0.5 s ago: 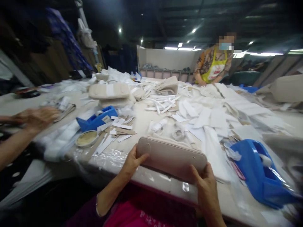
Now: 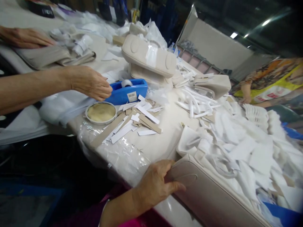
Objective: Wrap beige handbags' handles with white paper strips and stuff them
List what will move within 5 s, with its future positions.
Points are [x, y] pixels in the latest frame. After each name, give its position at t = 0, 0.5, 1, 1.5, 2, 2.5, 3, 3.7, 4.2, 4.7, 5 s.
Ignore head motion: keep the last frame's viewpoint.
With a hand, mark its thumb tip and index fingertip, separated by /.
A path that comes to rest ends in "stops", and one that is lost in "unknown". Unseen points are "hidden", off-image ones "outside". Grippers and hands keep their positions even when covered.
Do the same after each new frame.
beige handbag: [215, 189] [215, 190] [214, 193] [229, 201] [213, 187] [204, 183] [201, 182] hidden hidden [205, 180] [208, 185]
white foam stick: hidden hidden hidden hidden hidden hidden hidden hidden [231, 109] [264, 192] [256, 199]
left hand: [188, 191]/[182, 173] [183, 184]/[181, 149] [197, 175]/[191, 158] [215, 176]/[204, 146] [205, 161]/[193, 145] [197, 156]/[190, 141] [205, 169]/[217, 164] unknown

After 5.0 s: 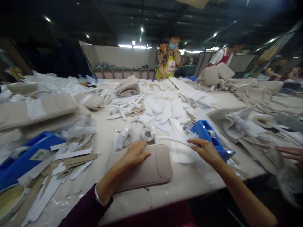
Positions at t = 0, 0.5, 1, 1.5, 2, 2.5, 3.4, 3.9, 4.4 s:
white foam stick: [174, 140] [183, 153] [179, 155] [174, 153] hidden hidden hidden hidden hidden
left hand: [150, 153]/[148, 151] [150, 153]/[148, 150] [151, 154]/[149, 150] [152, 155]/[147, 151] [152, 156]/[148, 150] [143, 146]/[142, 148] [139, 128]/[141, 130] unknown
right hand: [192, 145]/[188, 142] [198, 156]/[193, 154] [187, 156]/[181, 155] [175, 155]/[170, 152] [163, 151]/[163, 147] [165, 146]/[160, 142] [142, 156]/[132, 159] [139, 123]/[136, 118] [128, 121]/[124, 119]

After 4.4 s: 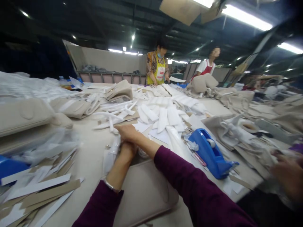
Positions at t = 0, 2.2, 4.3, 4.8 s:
beige handbag: [142, 188] [141, 181] [143, 182] [141, 188]
translucent white paper strip: hidden [188, 172] hidden [132, 149]
left hand: [137, 139]/[137, 137] [135, 140]/[136, 140] [130, 136]/[130, 137] [125, 129]/[127, 131]
right hand: [122, 133]/[117, 130] [173, 155]/[169, 146] unknown

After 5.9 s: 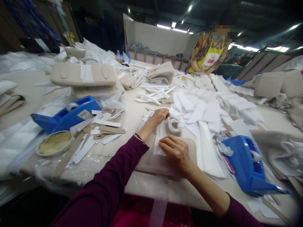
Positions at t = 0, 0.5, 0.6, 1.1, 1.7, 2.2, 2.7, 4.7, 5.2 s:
translucent white paper strip: [160, 137] [160, 143] [161, 144] [163, 141] [162, 168] [159, 163] [160, 144] [167, 144] [164, 146]
left hand: [169, 111]/[169, 117] [170, 114]/[170, 119] [171, 112]/[171, 117] [160, 152]/[169, 149] [161, 160]/[170, 152] [160, 160]/[169, 151] [155, 156]/[162, 144] [157, 156]/[169, 153] [161, 161]/[167, 151]
right hand: [164, 146]/[160, 148] [163, 161]/[156, 159] [162, 165]/[155, 158] [160, 176]/[157, 163] [166, 224]/[157, 219] [166, 191]/[156, 192] [163, 144]/[161, 147] [289, 210]/[284, 213] [193, 153]/[188, 158]

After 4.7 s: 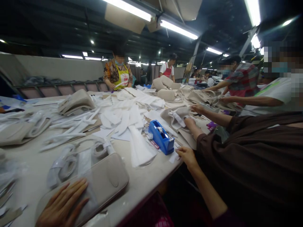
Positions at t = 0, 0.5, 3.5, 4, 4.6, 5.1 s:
beige handbag: [85, 186] [86, 195] hidden [92, 188] [82, 191] [84, 184]
translucent white paper strip: [87, 180] [80, 186] hidden [77, 186] [79, 180] [84, 177]
right hand: [178, 152]/[178, 155] [103, 171]/[101, 179] unknown

